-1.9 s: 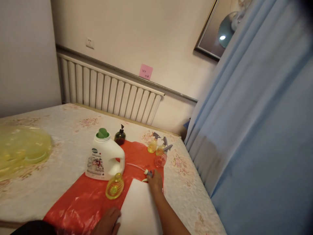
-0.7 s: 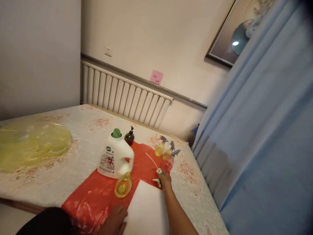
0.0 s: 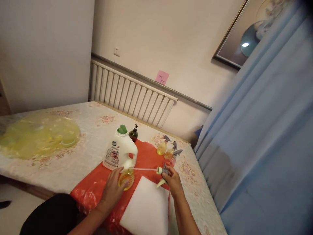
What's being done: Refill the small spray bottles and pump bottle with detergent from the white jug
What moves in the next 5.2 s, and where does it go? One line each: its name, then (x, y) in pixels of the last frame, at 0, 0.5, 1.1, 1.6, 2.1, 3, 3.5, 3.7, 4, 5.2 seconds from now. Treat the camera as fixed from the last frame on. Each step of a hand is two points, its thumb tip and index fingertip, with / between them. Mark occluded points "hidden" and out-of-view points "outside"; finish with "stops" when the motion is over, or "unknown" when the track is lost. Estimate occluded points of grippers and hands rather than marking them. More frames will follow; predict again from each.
gray trigger spray head with tube: (164, 171) (163, 166) (132, 166) (131, 166) (131, 165) (134, 166) (131, 169) (129, 169) (129, 167) (131, 162)
left hand: (125, 177)/(124, 169) (130, 173)/(132, 168) stops
right hand: (162, 173)/(162, 168) (163, 168)/(160, 160) (135, 167)/(130, 164) (132, 167)/(128, 164) (133, 167)/(129, 164) (136, 161)/(129, 160) (134, 167)/(128, 168) (135, 167)/(129, 169) (134, 167)/(131, 168) (133, 164)/(133, 162)

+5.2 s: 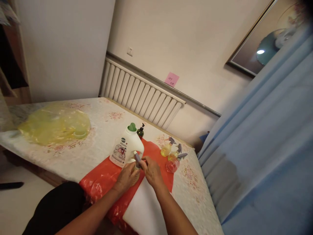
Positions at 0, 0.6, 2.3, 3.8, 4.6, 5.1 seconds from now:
gray trigger spray head with tube: (138, 159) (138, 164) (137, 167) (140, 162) stops
right hand: (141, 161)/(140, 160) (137, 162)/(139, 165) (142, 165)/(138, 166) (137, 168)/(139, 167) (137, 167)/(138, 169) (136, 169)/(138, 171)

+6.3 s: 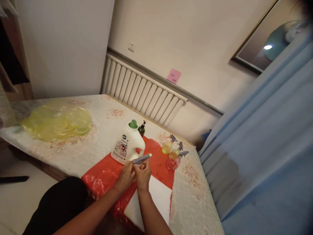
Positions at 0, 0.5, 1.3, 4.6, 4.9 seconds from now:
gray trigger spray head with tube: (142, 159) (142, 159) (142, 159) (175, 143) (174, 144)
left hand: (136, 168)/(139, 165) (137, 168)/(139, 164) (136, 169)/(139, 161) (169, 154)/(171, 145) (157, 173)/(159, 169)

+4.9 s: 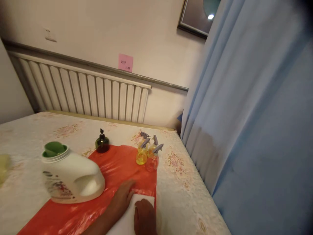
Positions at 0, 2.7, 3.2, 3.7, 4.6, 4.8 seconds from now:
dark green round pump bottle: (102, 144) (98, 141) (110, 147) (103, 198) outside (81, 234)
black pump head with tube: (102, 134) (105, 133) (118, 136) (116, 177) (79, 220) (79, 220)
right hand: (139, 207)/(134, 208) (102, 136)/(104, 134) (115, 140)/(118, 137) (113, 183)/(113, 183) (79, 231)/(79, 225) (79, 229)/(79, 223)

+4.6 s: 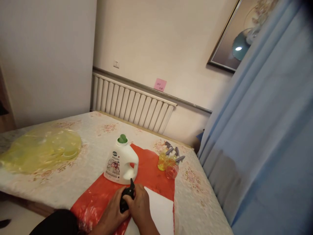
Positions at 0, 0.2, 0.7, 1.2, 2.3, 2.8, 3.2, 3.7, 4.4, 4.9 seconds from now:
black pump head with tube: (131, 188) (131, 188) (131, 189) (131, 189) (132, 189) (133, 188) (132, 188) (131, 187) (130, 186) (136, 180)
right hand: (129, 197)/(129, 193) (129, 195)/(129, 191) (130, 198)/(129, 187) (130, 198)/(131, 181) (130, 196)/(129, 184) (131, 196)/(130, 183) (130, 196)/(130, 184) (130, 196)/(129, 186) (131, 194)/(128, 184) (136, 188)/(133, 180)

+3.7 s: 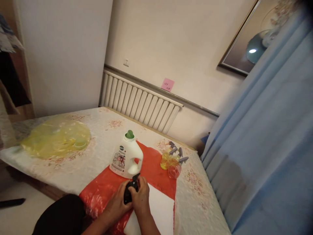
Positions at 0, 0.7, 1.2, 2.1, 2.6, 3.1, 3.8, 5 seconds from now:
black pump head with tube: (135, 181) (134, 180) (141, 174) (154, 181) (168, 191) (165, 176) (153, 179) (153, 181)
left hand: (132, 197)/(131, 181) (132, 197)/(131, 181) (132, 200)/(132, 181) (131, 201)/(130, 181) (131, 200)/(128, 181) (131, 200)/(128, 181) (132, 200)/(129, 181) (129, 203)/(127, 182)
right hand: (134, 188)/(134, 180) (135, 187)/(133, 178) (140, 181)/(138, 174) (153, 183)/(153, 178) (167, 190)/(166, 192) (167, 175)/(165, 173) (151, 191)/(147, 183) (142, 206)/(138, 198)

